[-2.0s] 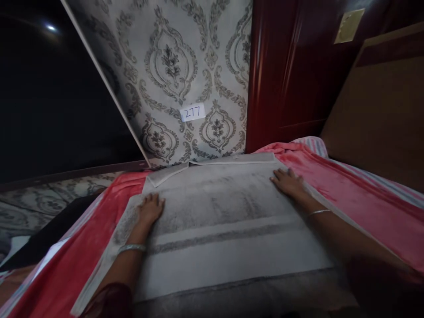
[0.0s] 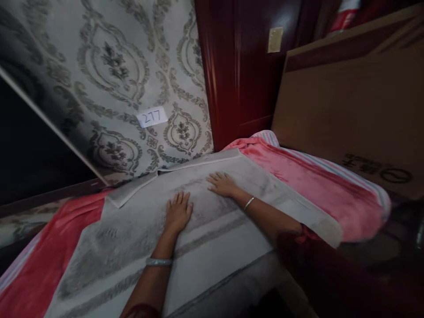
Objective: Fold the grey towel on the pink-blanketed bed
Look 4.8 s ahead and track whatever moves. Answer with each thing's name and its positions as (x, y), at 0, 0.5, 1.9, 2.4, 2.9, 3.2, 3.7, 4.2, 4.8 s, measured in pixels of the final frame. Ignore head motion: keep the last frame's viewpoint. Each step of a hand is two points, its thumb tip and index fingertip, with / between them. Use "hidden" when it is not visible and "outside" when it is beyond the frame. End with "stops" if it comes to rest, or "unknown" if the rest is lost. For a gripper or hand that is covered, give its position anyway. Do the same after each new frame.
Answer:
left hand: (190, 204)/(188, 194) (189, 202)/(187, 192) (94, 288)/(85, 271) (83, 293)/(91, 278) (216, 267)/(214, 239) (222, 286)/(217, 249) (193, 311)/(196, 274) (153, 297)/(157, 274) (164, 293)/(156, 266)
right hand: (208, 189)/(207, 180) (252, 187)/(249, 176) (276, 195)/(274, 185) (276, 196)/(277, 186) (276, 195)/(276, 185) (275, 195)/(275, 185) (274, 196)/(272, 185) (258, 194)/(253, 178) (160, 227)/(154, 217)

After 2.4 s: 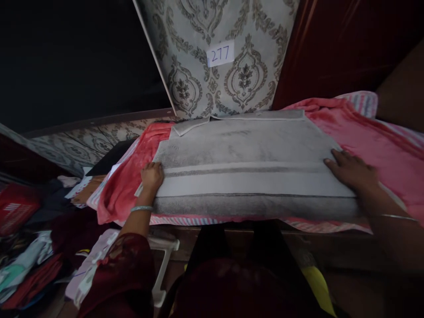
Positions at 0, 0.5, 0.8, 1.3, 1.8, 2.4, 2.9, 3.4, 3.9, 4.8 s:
left hand: (162, 166)/(163, 163) (241, 184)/(244, 169) (241, 194)/(245, 175) (219, 197)/(225, 182) (197, 180)/(200, 173) (202, 185)/(198, 171) (193, 183)/(194, 173) (187, 190)/(180, 175) (180, 187)/(176, 177) (170, 188)/(164, 177)
right hand: (325, 156)/(332, 152) (325, 156)/(331, 150) (324, 157)/(329, 150) (322, 158)/(326, 150) (303, 151)/(304, 136) (203, 153)/(199, 147) (198, 148)/(194, 143) (189, 149)/(187, 144) (181, 151)/(178, 146) (168, 150)/(166, 147)

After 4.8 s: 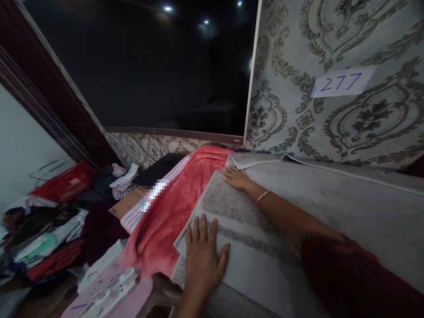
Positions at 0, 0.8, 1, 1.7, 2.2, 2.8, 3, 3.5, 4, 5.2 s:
left hand: (221, 244)/(215, 222) (221, 243)/(215, 221) (220, 241)/(215, 220) (279, 270)/(278, 246) outside outside outside outside outside outside
right hand: (222, 178)/(219, 172) (214, 177)/(213, 170) (214, 175)/(213, 168) (317, 238)/(294, 217) (299, 194)/(288, 182) (333, 222)/(314, 201) (376, 253)/(341, 225) (345, 197)/(332, 184) outside/(396, 215) outside

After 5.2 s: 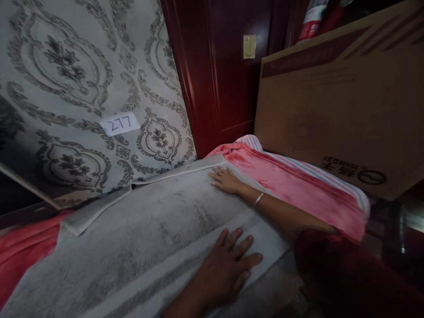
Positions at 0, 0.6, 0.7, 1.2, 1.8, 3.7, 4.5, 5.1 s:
grey towel with striped border: (169, 243) (169, 243) (169, 243) (169, 243) (169, 243) (178, 243) (179, 242) (194, 249)
left hand: (245, 275)/(262, 259) (284, 257)/(285, 229) (283, 259)/(287, 230) (282, 258)/(289, 235) (256, 257)/(261, 239) outside outside (78, 291)/(81, 286)
right hand: (211, 186)/(209, 176) (228, 190)/(221, 182) (226, 186)/(220, 178) (226, 175)/(222, 168) (249, 207)/(243, 192) unknown

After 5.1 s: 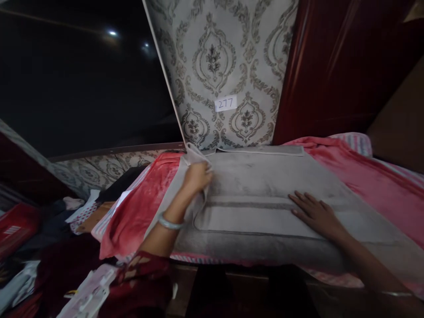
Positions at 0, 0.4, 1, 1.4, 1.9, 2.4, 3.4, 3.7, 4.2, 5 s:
grey towel with striped border: (258, 194) (264, 197) (266, 196) (268, 197) (269, 197) (273, 195) (267, 197) (268, 194) (264, 189) (232, 197)
left hand: (209, 175)/(208, 175) (248, 217)/(252, 213) (244, 215)/(252, 208) (259, 222)/(263, 215) (265, 222)/(268, 215) (269, 227)/(276, 218) (217, 212)/(206, 199) (216, 215)/(208, 199) (212, 211)/(208, 195) (177, 210)/(177, 207)
right hand: (293, 210)/(288, 196) (284, 198)/(280, 190) (246, 175)/(244, 165) (255, 178)/(251, 170) (258, 176)/(253, 168) (258, 175)/(255, 168) (241, 168)/(236, 161) (241, 170)/(239, 166) (243, 157)/(241, 153) (228, 172)/(226, 166)

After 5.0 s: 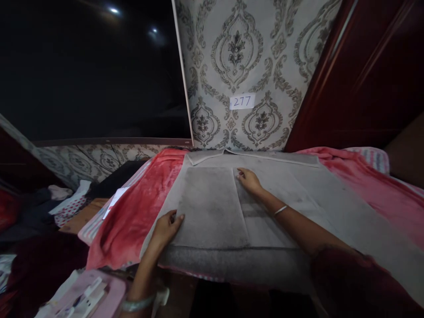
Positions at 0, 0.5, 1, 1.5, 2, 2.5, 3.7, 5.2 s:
left hand: (181, 216)/(180, 212) (189, 184)/(185, 186) (187, 177)/(185, 180) (190, 171)/(185, 174) (194, 169)/(188, 165) (221, 168)/(222, 168) (218, 174)/(215, 167) (235, 190)/(230, 179)
right hand: (238, 176)/(236, 169) (231, 184)/(232, 173) (232, 184)/(228, 175) (232, 182)/(226, 174) (231, 181)/(227, 174) (229, 182)/(226, 175) (221, 191)/(222, 180) (317, 206)/(319, 203)

